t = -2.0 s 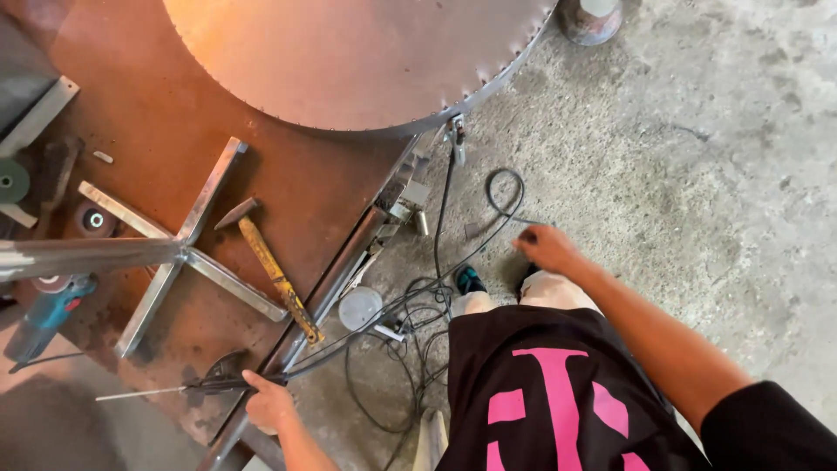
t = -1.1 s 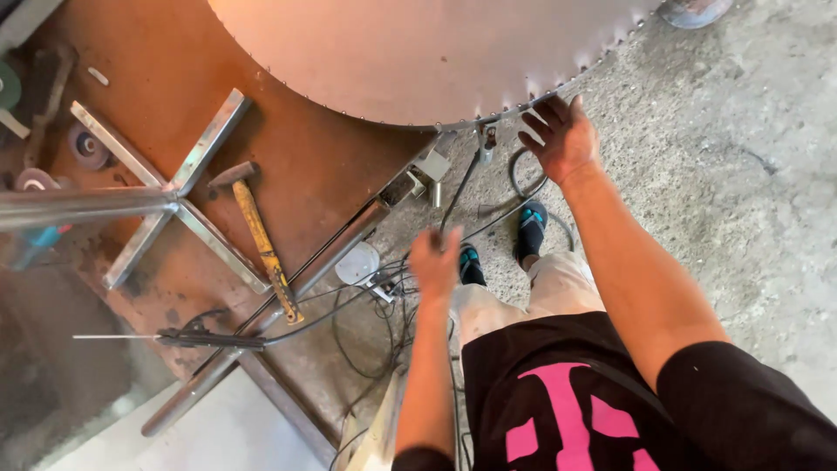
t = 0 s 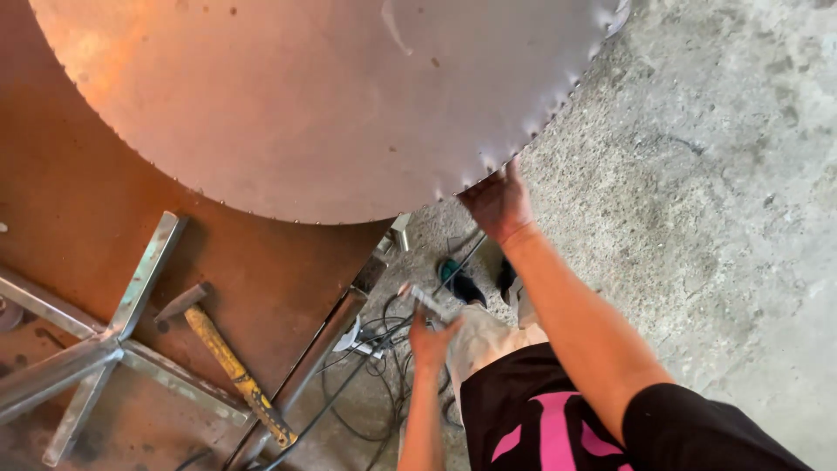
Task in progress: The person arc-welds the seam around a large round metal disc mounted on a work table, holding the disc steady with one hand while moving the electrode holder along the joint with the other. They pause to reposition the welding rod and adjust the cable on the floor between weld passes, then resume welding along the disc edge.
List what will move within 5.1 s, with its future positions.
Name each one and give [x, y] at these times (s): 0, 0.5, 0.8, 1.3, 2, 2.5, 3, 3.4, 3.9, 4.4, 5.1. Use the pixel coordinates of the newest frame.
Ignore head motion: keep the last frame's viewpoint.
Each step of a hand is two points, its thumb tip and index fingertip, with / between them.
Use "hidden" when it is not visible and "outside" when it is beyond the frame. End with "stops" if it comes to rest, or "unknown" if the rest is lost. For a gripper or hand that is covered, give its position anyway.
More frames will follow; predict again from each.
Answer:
large round metal disc: [320, 79] [410, 65] [439, 109] [473, 104] [428, 97] outside [382, 167] [382, 167] hidden hidden hidden
silver ground clamp: [429, 304] [437, 324] [447, 318] [445, 324] [456, 319] [462, 322] [500, 275] [501, 235] hidden hidden [437, 300]
black electrode holder cable: [347, 383] [347, 383] [347, 383] [347, 383] [347, 383] [347, 383] [347, 383] [347, 383] [347, 383] [474, 267] [488, 247]
black ground clamp cable: hidden hidden [404, 341] [491, 439] [504, 446] [499, 421] [494, 397] [462, 317] [493, 250] [456, 280] [466, 381]
left hand: [462, 320]/[432, 303] [473, 333]/[437, 323] [461, 333]/[443, 328] [473, 339]/[469, 337] [480, 325]/[468, 315] [483, 329]/[468, 308] [522, 291]/[502, 277] [534, 253]/[504, 251] [443, 330]/[448, 348] [437, 312]/[438, 319] [471, 280]/[461, 283]
right hand: [515, 155]/[474, 151] [570, 138]/[527, 132] [600, 88]/[561, 88] [576, 88]/[519, 99] [544, 89]/[488, 102] [653, 39]/[607, 53] [548, 56]/[499, 92] [519, 223]/[497, 225] unknown

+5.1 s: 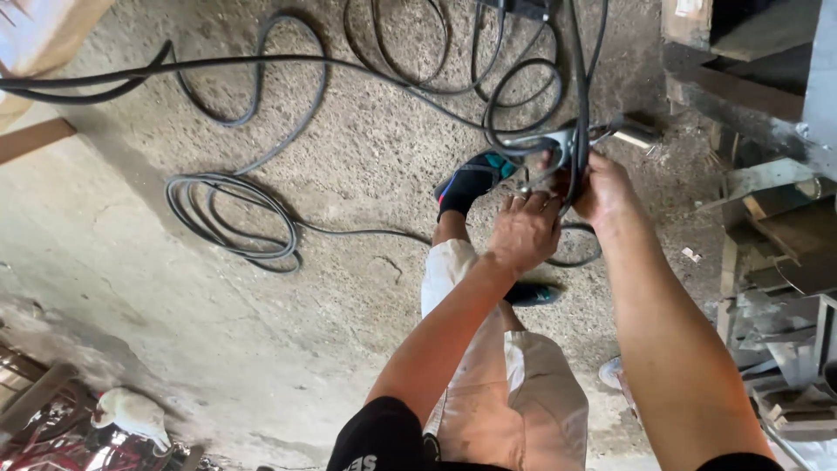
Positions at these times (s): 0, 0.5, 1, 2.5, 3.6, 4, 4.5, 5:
silver ground clamp: [556, 148] [566, 162] [566, 368] [657, 386] [627, 348] [590, 327] [644, 348] [661, 355]
black ground clamp cable: [392, 82] [383, 123] [360, 108] hidden hidden hidden [470, 200] [400, 223]
left hand: [557, 220]/[558, 199] [551, 193]/[534, 143] [505, 374]/[540, 327] [612, 401]/[648, 381] [597, 369]/[620, 348] [567, 345]/[597, 320] [615, 370]/[642, 342] [654, 377]/[680, 349]
right hand: [586, 143]/[565, 145] [590, 144]/[567, 155] [628, 201]/[615, 189] outside outside outside outside [609, 401]/[611, 353]

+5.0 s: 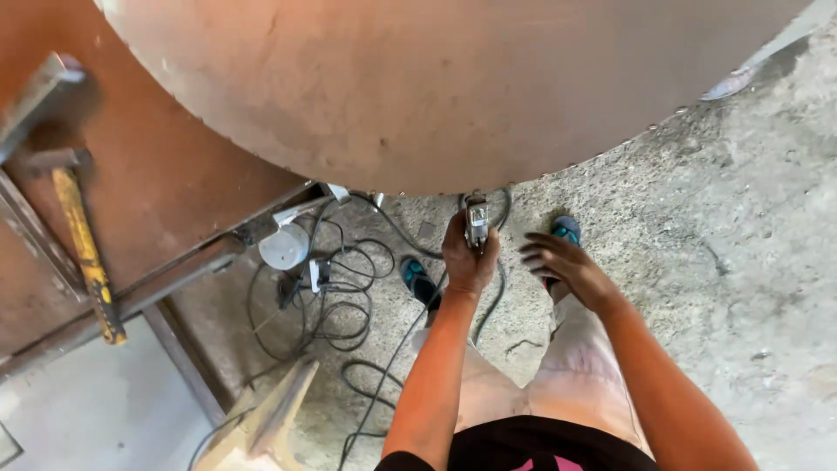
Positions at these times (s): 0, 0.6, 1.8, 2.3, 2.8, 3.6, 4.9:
black electrode holder with welding rod: [286, 289] [286, 289] [308, 198] hidden hidden [379, 258] [599, 163]
silver ground clamp: [476, 222] [437, 173] hidden hidden hidden hidden [346, 170]
black electrode holder cable: [497, 288] [497, 288] [497, 288] [497, 288] [497, 288] [377, 209] [440, 199]
black ground clamp cable: [390, 360] [331, 335] [358, 291] stops
left hand: [495, 228]/[476, 208] [532, 145]/[506, 119] [425, 178]/[435, 186] [415, 191]/[421, 201] [405, 217]/[406, 221] [389, 228]/[387, 232] [403, 293]/[404, 297]
right hand: [544, 252]/[528, 234] [578, 252]/[573, 249] [317, 200]/[302, 189] unknown

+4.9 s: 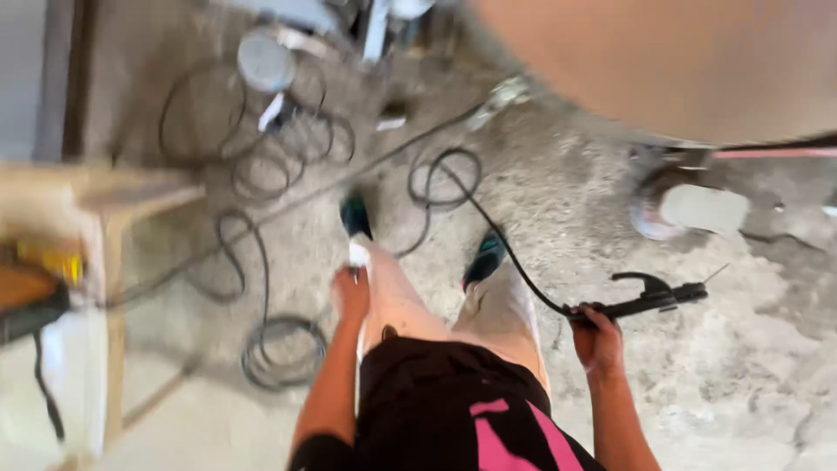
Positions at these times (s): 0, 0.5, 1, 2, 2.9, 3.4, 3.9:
large round metal disc: [667, 59] [667, 59] [667, 59] outside outside stops
black electrode holder with welding rod: [647, 300] outside outside outside outside outside outside
black electrode holder cable: [477, 209] [541, 307] [717, 295] outside outside outside outside
left hand: [371, 262]/[367, 265] [497, 304]/[489, 298] [559, 286]/[548, 276] outside outside outside outside
right hand: [589, 307]/[591, 302] [820, 363]/[788, 347] outside outside outside outside outside

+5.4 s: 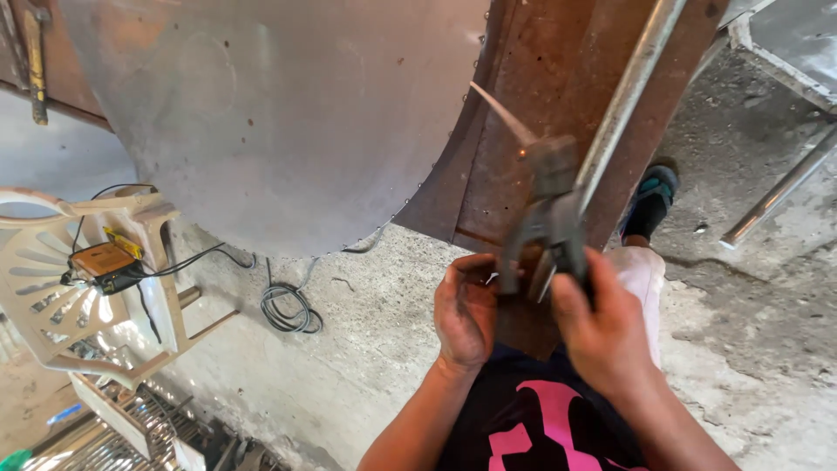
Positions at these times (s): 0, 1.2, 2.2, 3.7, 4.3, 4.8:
black electrode holder cable: [353, 250] [324, 250] [346, 234] [343, 242] stops
left hand: [447, 273]/[489, 257] [489, 261]/[521, 237] [485, 262]/[524, 240] [487, 264]/[522, 247] [490, 268]/[522, 250] [504, 282]/[540, 263]
right hand: [567, 275]/[564, 263] [553, 257]/[565, 235] [547, 261]/[561, 236] [548, 264]/[559, 239] [556, 268]/[569, 242] [562, 280]/[574, 259]

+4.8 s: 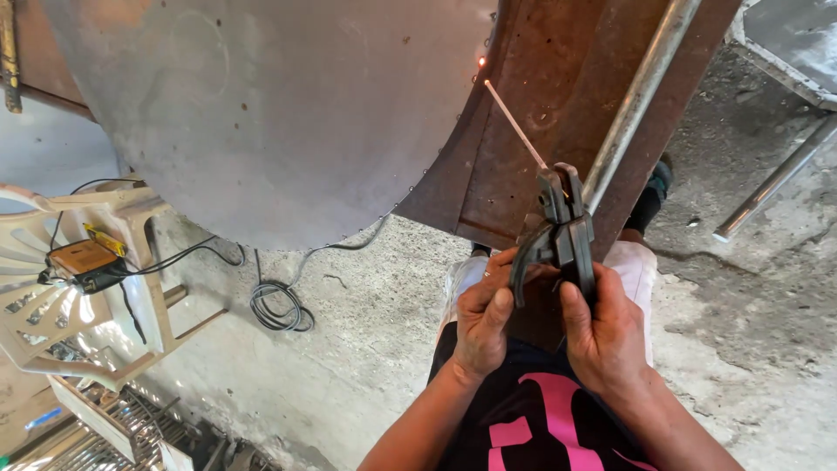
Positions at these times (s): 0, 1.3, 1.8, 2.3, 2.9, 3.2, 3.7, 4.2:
black electrode holder with welding rod: [568, 238] [560, 229] [559, 244] [561, 242] [560, 238] [553, 249] [525, 252] [517, 259]
black electrode holder cable: [343, 246] [348, 235] [349, 231] [344, 231] [317, 223] [304, 219] [322, 250] [319, 282]
left hand: [508, 292]/[543, 272] [507, 287]/[544, 271] [510, 307]/[538, 284] [514, 305]/[540, 284] [509, 296]/[540, 278] [485, 307]/[516, 281] [459, 307]/[474, 288] [431, 301]/[485, 251]
right hand: [564, 287]/[576, 265] [561, 279]/[562, 263] [567, 293]/[578, 270] [568, 288]/[577, 269] [567, 285]/[574, 265] [555, 295]/[561, 282] [521, 295]/[522, 301] [504, 301]/[502, 302]

